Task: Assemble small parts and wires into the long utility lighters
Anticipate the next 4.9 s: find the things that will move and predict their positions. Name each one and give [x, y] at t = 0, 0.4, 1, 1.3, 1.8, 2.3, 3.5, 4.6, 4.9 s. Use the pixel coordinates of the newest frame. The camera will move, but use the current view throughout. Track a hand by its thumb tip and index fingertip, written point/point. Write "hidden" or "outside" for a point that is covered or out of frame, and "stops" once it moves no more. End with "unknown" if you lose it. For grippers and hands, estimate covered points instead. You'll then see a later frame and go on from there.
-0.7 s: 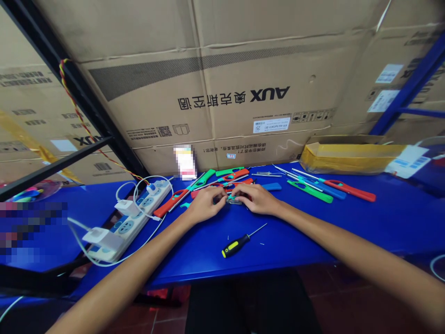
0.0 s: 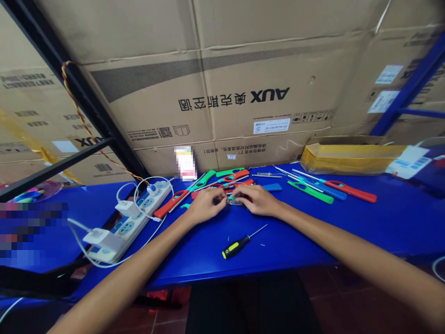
left hand: [225, 199]/[227, 203] [226, 200]/[226, 203] [227, 197]/[228, 201] [228, 197]/[230, 200] [228, 195]/[228, 197] [231, 198]/[231, 195] [226, 194]/[226, 197] stops
right hand: [238, 199]/[233, 199] [237, 199]/[232, 200] [238, 198]/[233, 200] [237, 199]/[232, 202] [233, 200]/[230, 190] stops

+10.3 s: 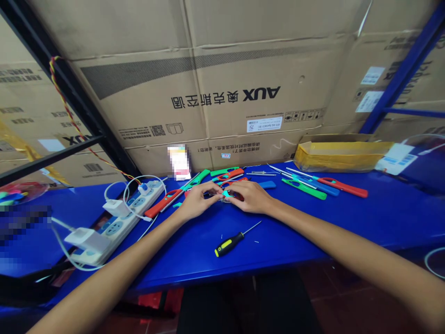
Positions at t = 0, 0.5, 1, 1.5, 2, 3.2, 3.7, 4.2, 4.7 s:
red utility lighter with teal trigger: [231, 194] [232, 191] [232, 191] [234, 188] [234, 188] [238, 186] [239, 186] [237, 187] [237, 188]
left hand: [224, 196]/[223, 196] [221, 195]/[222, 193] [220, 194]/[222, 190] [217, 191]/[220, 190] [216, 189]/[217, 190] [213, 187]/[214, 189] [214, 188]/[213, 190] [215, 189]/[217, 188] [215, 188]/[216, 192]
right hand: [227, 198]/[224, 194] [229, 195]/[225, 191] [229, 194]/[226, 189] [231, 192]/[227, 186] [231, 191]/[227, 185] [236, 188]/[229, 182] [238, 187]/[228, 182] [234, 190]/[226, 182] [234, 191]/[227, 183]

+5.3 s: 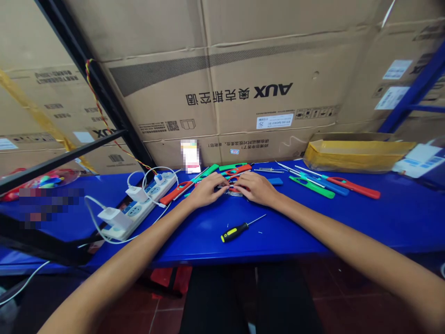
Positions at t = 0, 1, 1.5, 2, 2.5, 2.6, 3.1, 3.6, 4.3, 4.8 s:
left hand: [228, 187]/[229, 188] [224, 185]/[225, 188] [222, 183]/[226, 185] [222, 184]/[224, 184] [227, 186]/[231, 184] [227, 186]/[231, 184] [225, 182]/[226, 183] [225, 181]/[225, 185] [225, 182]/[225, 186] [223, 179]/[223, 183]

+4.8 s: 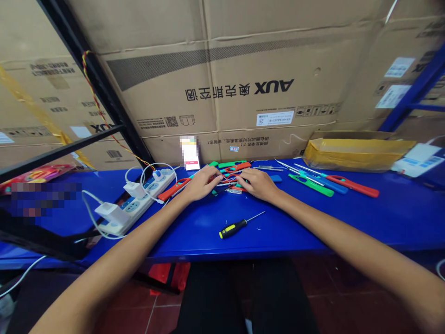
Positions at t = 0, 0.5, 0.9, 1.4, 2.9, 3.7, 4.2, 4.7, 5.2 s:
left hand: [222, 175]/[222, 180] [226, 183]/[225, 176] [225, 182]/[224, 182] [221, 179]/[225, 180] [215, 173]/[214, 175] [217, 172]/[218, 175] [220, 179]/[220, 179] stops
right hand: [238, 179]/[237, 183] [240, 172]/[244, 183] [243, 168]/[244, 179] [243, 168]/[248, 182] [242, 171]/[247, 183] [243, 168]/[246, 185] [242, 168]/[242, 183] [242, 168]/[242, 182] [243, 162]/[247, 179]

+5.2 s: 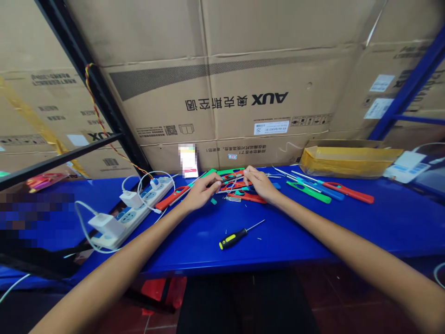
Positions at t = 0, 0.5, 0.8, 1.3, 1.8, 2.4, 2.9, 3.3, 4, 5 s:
left hand: [221, 183]/[221, 186] [223, 186]/[225, 189] [224, 187]/[225, 188] [224, 188]/[225, 185] [221, 185]/[221, 185] [220, 183]/[220, 184] [220, 185]/[219, 184] [222, 188]/[221, 188] [226, 192]/[226, 190] [223, 189]/[223, 191]
right hand: [242, 170]/[246, 187] [240, 175]/[244, 190] [241, 175]/[243, 189] [242, 177]/[244, 187] [240, 179]/[243, 190] [240, 181]/[243, 191] [238, 188]/[238, 188] [240, 186]/[238, 187] stops

